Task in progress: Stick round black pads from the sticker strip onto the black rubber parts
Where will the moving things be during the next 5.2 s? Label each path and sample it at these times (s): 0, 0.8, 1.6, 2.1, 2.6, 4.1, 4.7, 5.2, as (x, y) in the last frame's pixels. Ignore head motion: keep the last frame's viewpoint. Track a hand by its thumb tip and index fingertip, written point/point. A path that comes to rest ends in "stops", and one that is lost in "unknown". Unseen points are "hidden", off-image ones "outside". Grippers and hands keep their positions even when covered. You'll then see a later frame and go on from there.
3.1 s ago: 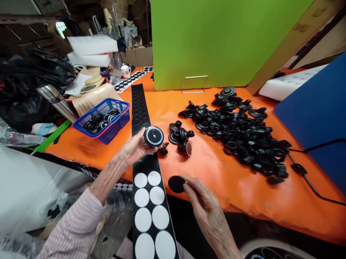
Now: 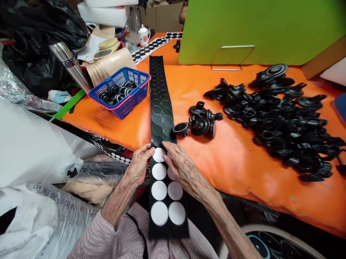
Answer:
round black pad: (169, 153) (171, 151) (211, 164) (204, 169) (193, 166) (183, 163) (199, 139) (199, 139)
round black rubber part: hidden hidden (201, 106) (185, 140) (190, 165) (182, 163) (199, 138) (199, 138)
left hand: (161, 148)/(159, 146) (159, 150)/(154, 153) (209, 99)/(207, 95) (189, 137)/(190, 133) (190, 172)/(193, 155) (185, 164)/(183, 154) (156, 149)/(150, 148) (164, 149)/(162, 142)
right hand: (165, 154)/(159, 144) (179, 154)/(168, 152) (222, 168)/(213, 169) (215, 171)/(213, 167) (207, 167)/(201, 172) (190, 165)/(193, 163) (176, 155)/(173, 147) (168, 149)/(168, 145)

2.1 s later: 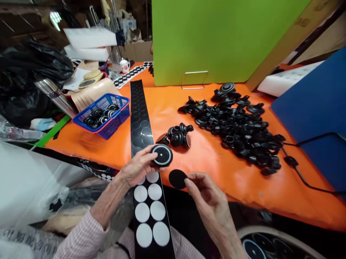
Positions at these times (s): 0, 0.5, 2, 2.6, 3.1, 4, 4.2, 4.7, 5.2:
long black sticker strip: (143, 144) (143, 144) (143, 144) (140, 156) (143, 153) (146, 150) stops
round black pad: (178, 179) (170, 178) (163, 177) (172, 152) stops
round black rubber part: (161, 155) (168, 177) (163, 177) (173, 151) stops
round black pad: hidden hidden hidden (143, 163) (143, 163) (161, 165) (183, 162) (201, 162) (186, 171)
round black rubber part: hidden hidden hidden hidden hidden hidden hidden (180, 124) (163, 124)
left hand: (161, 152)/(164, 147) (166, 184)/(169, 167) (162, 177)/(162, 167) (137, 167)/(134, 166) (144, 165)/(144, 158) (159, 162)/(158, 162) (184, 149)/(184, 147) (182, 130)/(180, 127) (158, 118)/(161, 119)
right hand: (185, 180)/(185, 177) (180, 177)/(178, 183) (169, 177)/(172, 175) (155, 169)/(154, 162) (149, 164)/(149, 160) (164, 170)/(160, 163) (185, 158)/(181, 164) (203, 167)/(198, 168) (191, 173)/(187, 167)

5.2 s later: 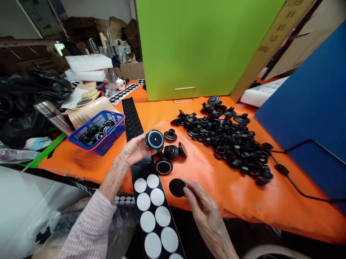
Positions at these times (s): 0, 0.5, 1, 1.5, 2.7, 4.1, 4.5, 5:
round black pad: (177, 188) (177, 202) (167, 200) (166, 199) (168, 193) (185, 162) stops
round black rubber part: (155, 139) (164, 191) (168, 197) (168, 197) (169, 192) (185, 162) stops
round black pad: hidden hidden hidden hidden hidden (149, 179) (173, 177) (193, 197)
left hand: (150, 134)/(153, 135) (164, 195)/(164, 180) (165, 207)/(168, 185) (164, 208)/(168, 185) (149, 194)/(148, 182) (134, 177)/(133, 179) (170, 161)/(167, 161) (182, 134)/(179, 138)
right hand: (184, 189)/(181, 182) (187, 198)/(187, 203) (177, 200)/(176, 206) (175, 199)/(174, 205) (173, 191)/(175, 193) (152, 180)/(145, 179) (179, 176)/(176, 181) (201, 198)/(195, 198)

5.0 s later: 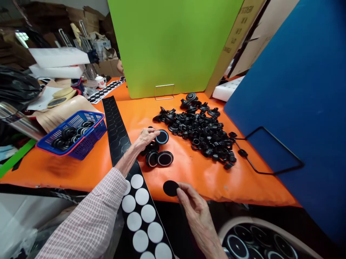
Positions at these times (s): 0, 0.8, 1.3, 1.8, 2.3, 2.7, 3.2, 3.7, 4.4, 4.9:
round black pad: (171, 189) (163, 171) (166, 167) (167, 178) (153, 191) (149, 192) (148, 192) (147, 192) (143, 194) hidden
round black rubber part: (161, 137) (162, 164) (158, 163) (158, 163) (158, 163) (158, 163) (158, 163) (158, 163) (158, 163) (161, 166)
round black rubber part: (150, 133) (150, 133) (150, 128) (135, 150) (147, 185) (150, 189) (151, 190) (151, 191) (147, 193) (141, 165)
left hand: (160, 131)/(159, 135) (158, 156)/(159, 157) (153, 126)/(151, 126) (133, 149)/(136, 145) (143, 193)/(146, 174) (145, 200)/(148, 179) (146, 200)/(149, 179) (145, 196)/(150, 182) (142, 191)/(143, 184) (142, 151)/(139, 143)
right hand: (177, 188)/(173, 188) (169, 174)/(169, 175) (172, 169)/(172, 170) (173, 178)/(174, 181) (159, 191)/(161, 194) (157, 190)/(157, 195) (155, 190)/(156, 194) (155, 190)/(156, 195) (151, 192)/(153, 189) (152, 166)/(156, 146)

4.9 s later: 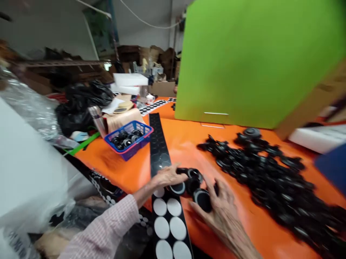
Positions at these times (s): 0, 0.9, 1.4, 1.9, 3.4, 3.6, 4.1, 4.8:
bunch of black rubber parts: (192, 183) (191, 177) (155, 152) (131, 134) (125, 135) stops
bunch of black rubber parts: hidden (211, 145) (211, 145) (211, 145) (211, 145) (213, 143) (202, 154) (212, 178)
left hand: (186, 174)/(181, 163) (191, 168)/(192, 169) unknown
right hand: (191, 193)/(201, 174) (203, 176)/(199, 172) unknown

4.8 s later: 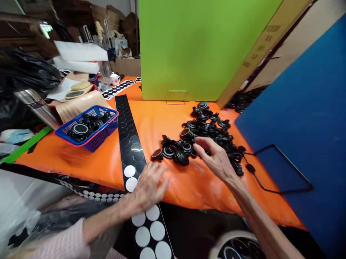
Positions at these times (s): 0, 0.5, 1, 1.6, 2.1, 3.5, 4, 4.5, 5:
long black sticker strip: (133, 157) (136, 158) (116, 150) (117, 145) stops
round black rubber part: hidden (183, 168) (183, 168) (183, 168) (169, 167) (162, 174) (167, 178) (161, 180) (163, 181)
round black rubber part: (157, 154) (157, 154) (157, 154) (157, 154) (157, 154) (144, 157) stops
small black ring nut: hidden hidden hidden hidden hidden (186, 161) (175, 182) (176, 186) (174, 189)
left hand: (168, 176)/(171, 170) (134, 200)/(131, 192) (93, 172)/(94, 162) (151, 187)/(153, 180) (163, 161)/(161, 160) (146, 156)/(140, 152) (166, 183)/(167, 167) (168, 189)/(160, 174) (166, 190)/(163, 172)
right hand: (194, 144)/(192, 142) (178, 195)/(180, 181) (176, 196)/(178, 183) (171, 177)/(177, 163) (165, 172)/(173, 154) (184, 161)/(182, 155) (174, 186)/(174, 178) (173, 192)/(175, 182) (172, 193)/(171, 182)

